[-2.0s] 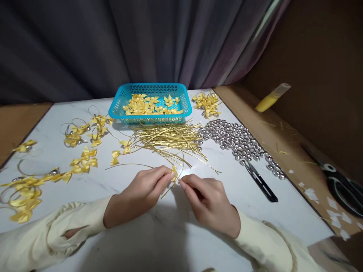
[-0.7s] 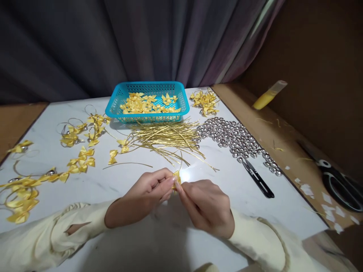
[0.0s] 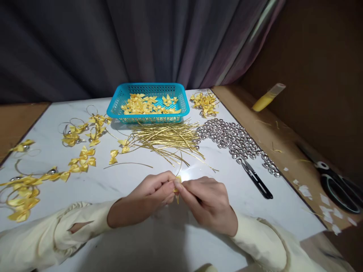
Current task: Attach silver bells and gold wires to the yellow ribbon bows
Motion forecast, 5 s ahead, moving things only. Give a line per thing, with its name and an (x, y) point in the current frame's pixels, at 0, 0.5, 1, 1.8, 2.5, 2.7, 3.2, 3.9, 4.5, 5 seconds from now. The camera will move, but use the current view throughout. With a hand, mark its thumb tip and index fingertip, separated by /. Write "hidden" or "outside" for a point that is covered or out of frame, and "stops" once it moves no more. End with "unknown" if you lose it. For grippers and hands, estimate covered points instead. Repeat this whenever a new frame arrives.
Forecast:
yellow ribbon bow: (177, 185) (177, 189) (179, 191) (180, 184) (176, 178) (175, 177) (173, 177) (172, 172) (169, 167) (171, 168)
gold wire: hidden hidden hidden (166, 188) hidden hidden hidden (180, 174) (179, 172) (163, 190)
left hand: (178, 181)/(172, 195) (180, 177)/(174, 191) (182, 181)/(169, 195) (172, 167)/(176, 172) (176, 173)/(172, 188) (177, 170)/(174, 183) (179, 179)/(172, 189) (175, 173)/(162, 188) (172, 165)/(167, 178) (168, 169)/(167, 178)
right hand: (181, 186)/(188, 209) (180, 181)/(188, 200) (183, 178)/(197, 200) (181, 171)/(193, 193) (178, 165)/(182, 184) (179, 166)/(184, 180) (180, 170)/(184, 186) (182, 167)/(184, 182) (189, 161)/(188, 174) (174, 179)/(180, 188)

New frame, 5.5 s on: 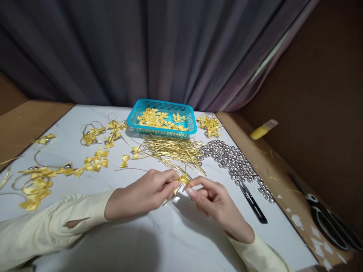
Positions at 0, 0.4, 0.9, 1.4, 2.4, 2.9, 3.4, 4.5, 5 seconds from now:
yellow ribbon bow: (181, 184) (183, 188) (184, 192) (183, 193) (187, 206) (188, 205) (188, 207) stops
gold wire: (168, 200) (192, 179) (194, 184) (191, 191) (196, 192) (191, 195) (185, 192) (186, 192) (179, 192)
left hand: (180, 183)/(171, 195) (184, 191)/(183, 200) (186, 192)/(184, 201) (185, 190)/(184, 192) (184, 203)/(190, 217) (181, 198)/(185, 204) unknown
right hand: (187, 190)/(186, 197) (190, 187)/(192, 208) (196, 193)/(195, 211) (195, 185)/(193, 198) (199, 206)/(193, 217) (198, 207)/(195, 221) (200, 207)/(191, 213) (198, 210)/(189, 216) (194, 207)/(182, 194)

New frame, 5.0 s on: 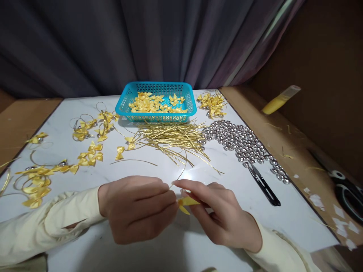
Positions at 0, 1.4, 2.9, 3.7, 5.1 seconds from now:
yellow ribbon bow: (186, 202) (184, 174) (140, 99) hidden (128, 101)
gold wire: (174, 184) (165, 194) (151, 139) (163, 87) (150, 121)
silver bell: hidden hidden (140, 177) hidden (131, 141)
left hand: (157, 206)/(176, 217) (183, 177)/(180, 172) unknown
right hand: (192, 200)/(176, 187) (190, 178)/(186, 182) unknown

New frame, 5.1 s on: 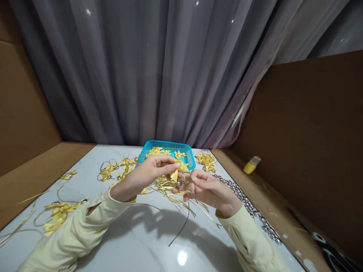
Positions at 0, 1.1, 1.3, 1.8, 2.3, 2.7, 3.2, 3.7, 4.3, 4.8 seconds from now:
yellow ribbon bow: (179, 168) (177, 160) (176, 161) (180, 168) (181, 166) (183, 171) (183, 170) (185, 177) (185, 168) (188, 171)
gold wire: (188, 178) (196, 198) (215, 180) (226, 163) (225, 160) (226, 161) (227, 161) (224, 157) (206, 173) hidden
silver bell: (178, 184) (173, 174) (175, 174) (170, 183) (177, 181) (181, 180) hidden hidden hidden hidden
left hand: (181, 165)/(179, 174) (176, 160)/(179, 161) (177, 158)/(177, 160) (180, 168)/(179, 171) (179, 166)/(185, 166) (183, 170)/(182, 176) (183, 170)/(183, 174) (185, 176)/(183, 178) (184, 169)/(183, 170) (187, 171)/(187, 170)
right hand: (193, 178)/(194, 183) (204, 189)/(203, 202) (225, 175)/(226, 188) (241, 160)/(245, 169) (244, 157)/(247, 165) (241, 158)/(246, 166) (244, 157)/(247, 165) (245, 148)/(248, 152) (198, 181)/(202, 181) (185, 180)/(184, 186)

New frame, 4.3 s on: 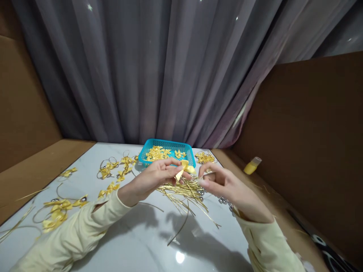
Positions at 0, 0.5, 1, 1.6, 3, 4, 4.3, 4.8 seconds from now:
yellow ribbon bow: (185, 168) (188, 172) (184, 181) (186, 184) (185, 182) (188, 192) (189, 187) (191, 187)
gold wire: (206, 174) hidden hidden hidden (194, 191) (195, 220) (195, 214) hidden
silver bell: hidden hidden (192, 177) (192, 179) hidden (191, 197) (191, 191) (190, 190)
left hand: (184, 169)/(183, 170) (187, 171)/(187, 170) (185, 169)/(185, 183) (189, 177)/(185, 195) (185, 175)/(181, 189) (189, 187)/(193, 192) (190, 184)/(190, 186) (187, 186)/(189, 186)
right hand: (197, 181)/(202, 181) (184, 180)/(184, 186) (188, 181)/(193, 187) (189, 184)/(194, 188) (193, 192)/(206, 201) (187, 205)/(187, 213) (187, 199)/(186, 206) (187, 194)/(189, 208)

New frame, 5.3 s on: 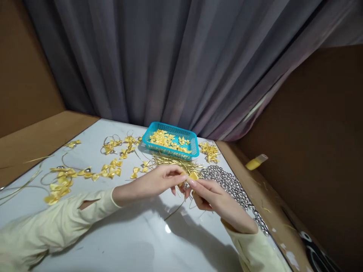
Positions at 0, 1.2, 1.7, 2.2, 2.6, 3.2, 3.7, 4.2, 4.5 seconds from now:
yellow ribbon bow: (188, 178) (176, 196) (175, 197) (176, 200) stops
silver bell: (186, 185) (176, 202) (174, 203) (175, 205) (175, 206) (175, 209) (176, 208) (175, 206) (175, 205)
left hand: (191, 176)/(191, 184) (177, 194)/(173, 204) (177, 195)/(173, 206) (176, 197)/(174, 207) (177, 197)/(174, 208) (178, 201)/(175, 211) (177, 200)/(175, 211) stops
right hand: (190, 179)/(188, 199) (178, 197)/(181, 207) (177, 199)/(180, 210) (176, 211)/(179, 213) (175, 205)/(175, 215) (176, 201)/(182, 213) (175, 201)/(182, 213) (178, 213)/(181, 214) (172, 211)/(175, 216)

